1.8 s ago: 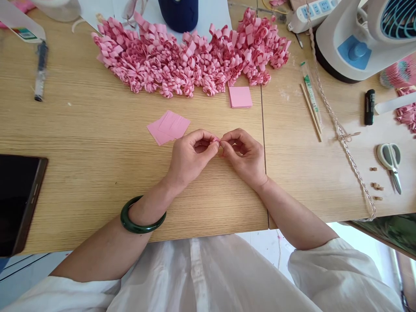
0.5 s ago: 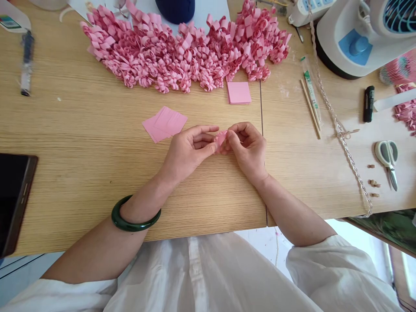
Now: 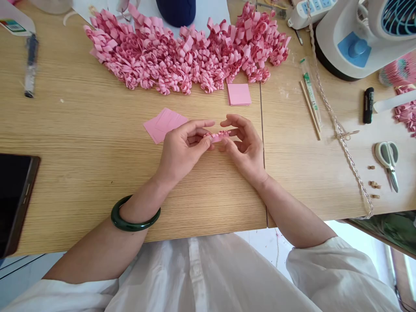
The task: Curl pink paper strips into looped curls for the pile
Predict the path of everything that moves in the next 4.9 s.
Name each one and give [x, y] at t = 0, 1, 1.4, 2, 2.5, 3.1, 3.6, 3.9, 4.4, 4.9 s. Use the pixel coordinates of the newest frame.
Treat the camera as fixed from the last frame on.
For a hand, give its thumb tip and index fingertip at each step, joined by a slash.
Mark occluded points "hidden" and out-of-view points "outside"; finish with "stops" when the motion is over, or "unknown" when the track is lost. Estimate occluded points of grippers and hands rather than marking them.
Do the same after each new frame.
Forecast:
small folded pink paper piece: [218, 136] [219, 146] [219, 144] [218, 143] [217, 145] [218, 142] [218, 143] [214, 144] stops
left hand: [216, 136]/[216, 124] [220, 143]/[217, 147] [221, 140]/[219, 142] [218, 136]/[217, 142] [221, 144]/[219, 144] [219, 141]/[221, 143] [218, 139]/[219, 143] stops
right hand: [218, 138]/[224, 125] [216, 140]/[222, 142] [219, 137]/[222, 140] [220, 137]/[218, 139] [219, 141]/[221, 145] [224, 143]/[218, 145] [224, 145]/[215, 146] [224, 143]/[213, 141] [216, 142]/[221, 134] [215, 141]/[218, 141]

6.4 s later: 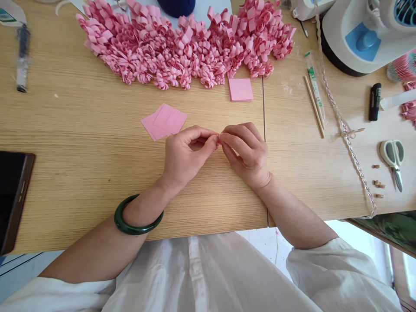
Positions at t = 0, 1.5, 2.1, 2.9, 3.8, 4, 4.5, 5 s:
left hand: [218, 137]/[221, 140] [215, 133]/[220, 138] [220, 136]/[221, 142] [220, 139]/[222, 141] [212, 133]/[216, 139] [211, 129]/[217, 135] [218, 136]/[221, 141] [220, 138]/[223, 142]
right hand: [225, 140]/[217, 142] [223, 132]/[219, 135] [221, 138]/[223, 141] [225, 139]/[218, 140] [222, 139]/[218, 137] [225, 137]/[220, 135] [218, 138]/[221, 141] [222, 138]/[226, 141]

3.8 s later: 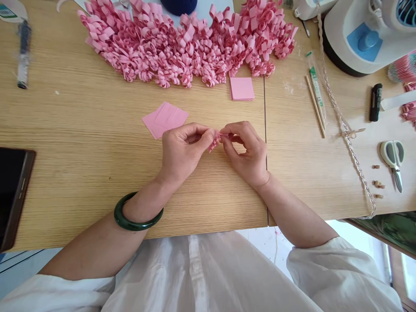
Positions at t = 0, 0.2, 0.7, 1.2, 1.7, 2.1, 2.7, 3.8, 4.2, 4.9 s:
left hand: [213, 132]/[217, 138] [212, 128]/[218, 134] [219, 135]/[222, 140] [221, 137]/[224, 141] [222, 139]/[224, 142] [220, 138]/[223, 140] [216, 132]/[222, 136] [217, 134]/[219, 139] [223, 135]/[223, 140] [232, 150]/[228, 151]
right hand: [223, 137]/[219, 136] [226, 136]/[221, 133] [219, 137]/[222, 139] [223, 136]/[227, 140] [224, 137]/[225, 142] [224, 139]/[218, 144] [228, 131]/[223, 131] [220, 135]/[222, 137] [221, 133]/[225, 138] [229, 129]/[230, 133]

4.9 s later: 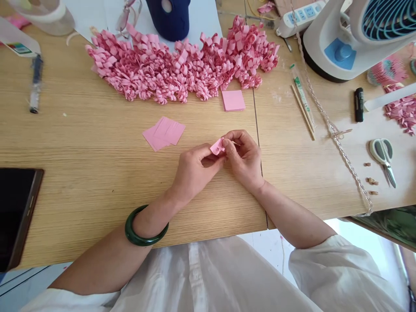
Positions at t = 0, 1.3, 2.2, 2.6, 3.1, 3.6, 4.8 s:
left hand: [226, 157]/[223, 159] [216, 147]/[216, 150] [214, 141]/[214, 148] [213, 141]/[215, 151] [212, 138]/[213, 143] [214, 141]/[215, 145] [216, 142]/[217, 150]
right hand: [222, 139]/[224, 142] [218, 147]/[217, 153] [217, 147]/[215, 146] [219, 145]/[218, 150] [221, 146]/[217, 143] [215, 145]/[215, 148] [217, 143]/[222, 148]

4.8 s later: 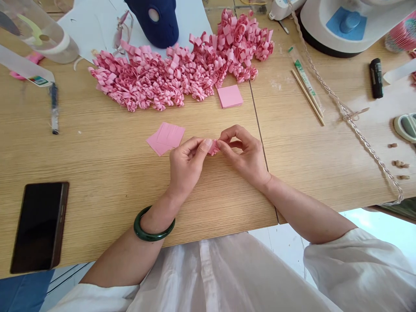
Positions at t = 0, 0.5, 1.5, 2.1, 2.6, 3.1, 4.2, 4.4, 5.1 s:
right hand: [215, 141]/[221, 146] [217, 139]/[221, 145] [216, 143]/[213, 140] [218, 144]/[219, 147] [219, 145]/[219, 152] [217, 146]/[215, 151] [215, 143]/[217, 146] [215, 143]/[217, 145] [217, 144]/[215, 151]

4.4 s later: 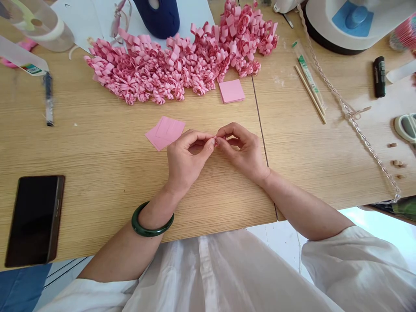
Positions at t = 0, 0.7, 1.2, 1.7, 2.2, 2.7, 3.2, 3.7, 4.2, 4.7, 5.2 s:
small folded pink paper piece: [215, 141] [215, 140] [213, 141] [216, 140] [217, 139] [216, 143] [215, 137] [216, 143] [213, 140] [209, 128] [209, 125]
left hand: [215, 140]/[216, 142] [216, 141]/[216, 144] [215, 137]/[214, 137] [217, 137]/[216, 139] [219, 141]/[220, 142] [217, 137]/[216, 141] [215, 138]/[215, 140] [218, 139]/[218, 140] [214, 133]/[213, 136] [210, 127]/[208, 127] [206, 127]/[206, 129]
right hand: [216, 139]/[218, 140] [218, 140]/[216, 147] [218, 141]/[210, 138] [218, 137]/[218, 140] [219, 137]/[223, 142] [218, 140]/[216, 145] [215, 138]/[218, 141] [219, 137]/[222, 143] [218, 134]/[218, 128] [210, 137]/[206, 130] [204, 121]/[211, 121]

